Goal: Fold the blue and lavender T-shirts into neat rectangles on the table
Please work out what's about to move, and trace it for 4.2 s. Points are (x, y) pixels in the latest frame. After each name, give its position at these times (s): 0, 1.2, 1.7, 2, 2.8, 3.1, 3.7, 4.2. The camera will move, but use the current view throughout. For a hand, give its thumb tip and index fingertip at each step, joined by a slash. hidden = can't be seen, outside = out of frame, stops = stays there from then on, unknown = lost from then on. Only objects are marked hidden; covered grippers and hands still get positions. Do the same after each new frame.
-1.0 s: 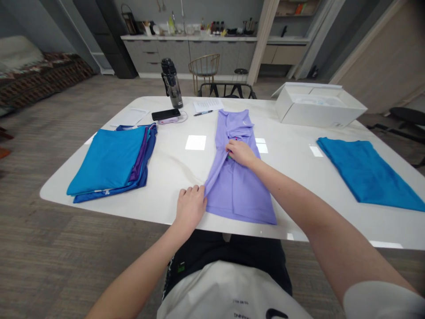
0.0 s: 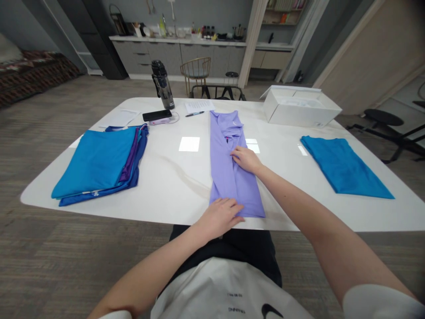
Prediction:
lavender T-shirt: (232, 162) (229, 162) (229, 162) (229, 161) (231, 160) (233, 154) (228, 145) (228, 145)
left hand: (240, 214)/(241, 208) (206, 214)/(212, 211) (205, 206)/(219, 206) (207, 203)/(219, 201) (216, 200)/(221, 202) (219, 179)/(223, 180) (218, 151)/(218, 149) (215, 149)/(214, 145)
right hand: (234, 156)/(230, 156) (224, 192)/(222, 187) (226, 200)/(228, 194) (226, 200)/(228, 195) (259, 199)/(256, 202) (258, 179)/(256, 182) (239, 148)/(246, 154) (240, 149)/(248, 151)

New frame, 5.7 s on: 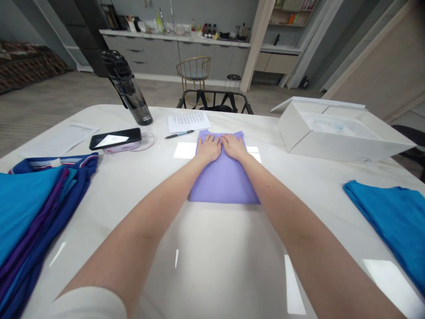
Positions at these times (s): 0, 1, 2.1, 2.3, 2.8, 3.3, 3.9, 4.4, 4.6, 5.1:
lavender T-shirt: (222, 168) (222, 170) (222, 270) (221, 258) stops
left hand: (221, 144)/(222, 139) (221, 179)/(218, 170) (209, 302)/(211, 273) (216, 262)/(217, 234) (217, 204)/(214, 186) (215, 205)/(212, 186) (226, 306)/(229, 263) outside outside (180, 316)/(191, 279)
right hand: (224, 138)/(222, 134) (224, 174)/(226, 164) (220, 292)/(222, 257) (221, 254)/(221, 227) (222, 199)/(224, 183) (216, 239)/(219, 211) (228, 279)/(224, 244) outside/(228, 315) outside (276, 315)/(266, 284)

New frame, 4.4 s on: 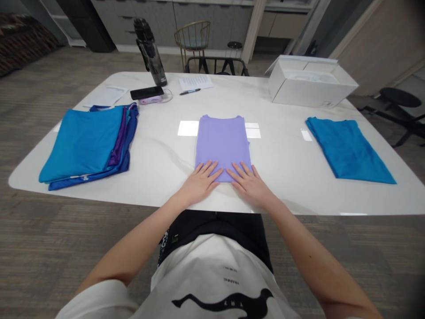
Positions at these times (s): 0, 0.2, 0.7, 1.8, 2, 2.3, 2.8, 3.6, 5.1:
lavender T-shirt: (223, 146) (223, 146) (223, 146) (224, 146) (230, 144) (252, 147) (355, 169) (366, 153) (314, 113)
left hand: (218, 183)/(223, 170) (214, 190)/(219, 176) (204, 159)/(208, 152) (208, 117)/(209, 114) (221, 110)/(223, 107) (246, 108)/(250, 104) (349, 128)/(355, 125) (331, 127)/(330, 125) (215, 143)/(219, 143)
right hand: (232, 183)/(226, 170) (237, 191)/(230, 178) (249, 160)/(246, 156) (238, 121)/(243, 120) (255, 119)/(260, 118) (285, 124)/(290, 126) (397, 158)/(400, 161) (372, 126)/(371, 127) (228, 144)/(225, 147)

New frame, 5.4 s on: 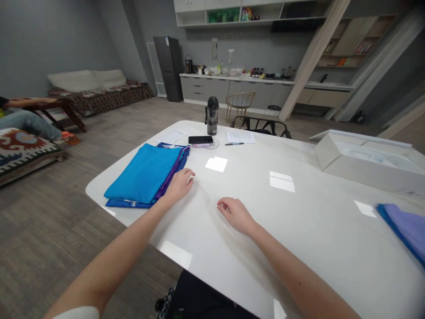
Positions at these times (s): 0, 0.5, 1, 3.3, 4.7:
blue T-shirt with white logos: (145, 173) (141, 176) (200, 171) (280, 220) (261, 223)
left hand: (191, 180)/(196, 177) (153, 160)/(155, 161) (241, 183)/(244, 186) (269, 158)/(269, 159) (238, 157)/(235, 153)
right hand: (219, 206)/(217, 207) (192, 189)/(191, 191) (266, 184)/(265, 185) (307, 208)/(306, 215) (280, 202)/(282, 206)

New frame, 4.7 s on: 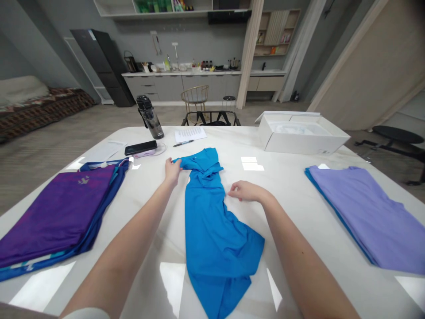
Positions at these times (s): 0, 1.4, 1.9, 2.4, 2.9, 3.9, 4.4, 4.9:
blue T-shirt with white logos: (214, 222) (207, 211) (216, 208) (219, 210) (222, 205) (226, 200) (224, 200) (223, 198)
left hand: (181, 157)/(178, 154) (176, 178)/(169, 170) (180, 178)/(173, 169) (193, 164)/(189, 162) (198, 156)/(187, 151) (189, 156)/(184, 151) (188, 156)/(185, 152) (207, 171)/(210, 167)
right hand: (227, 194)/(232, 196) (189, 170)/(192, 169) (273, 168)/(277, 171) (240, 164)/(241, 159) (238, 158)/(247, 154) (249, 149)/(250, 148) (230, 175)/(234, 167) (228, 174)/(232, 164)

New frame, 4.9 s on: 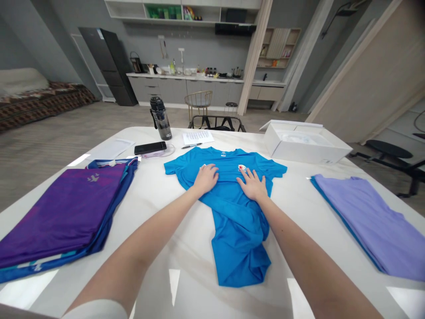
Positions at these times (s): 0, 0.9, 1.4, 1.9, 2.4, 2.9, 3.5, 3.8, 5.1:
blue T-shirt with white logos: (231, 202) (232, 194) (232, 198) (229, 206) (224, 217) (227, 224) (229, 220) stops
left hand: (218, 174)/(220, 170) (240, 204)/(241, 196) (240, 233)/(248, 223) (212, 263)/(218, 265) (173, 279)/(170, 276) (218, 310)/(209, 296) (225, 295)/(223, 254) (231, 275)/(227, 241) (247, 174)/(243, 166)
right hand: (237, 178)/(241, 169) (245, 204)/(248, 205) (244, 230)/(246, 227) (238, 261)/(236, 249) (279, 272)/(278, 265) (282, 302)/(290, 297) (273, 297)/(273, 262) (265, 280)/(267, 248) (259, 165)/(261, 162)

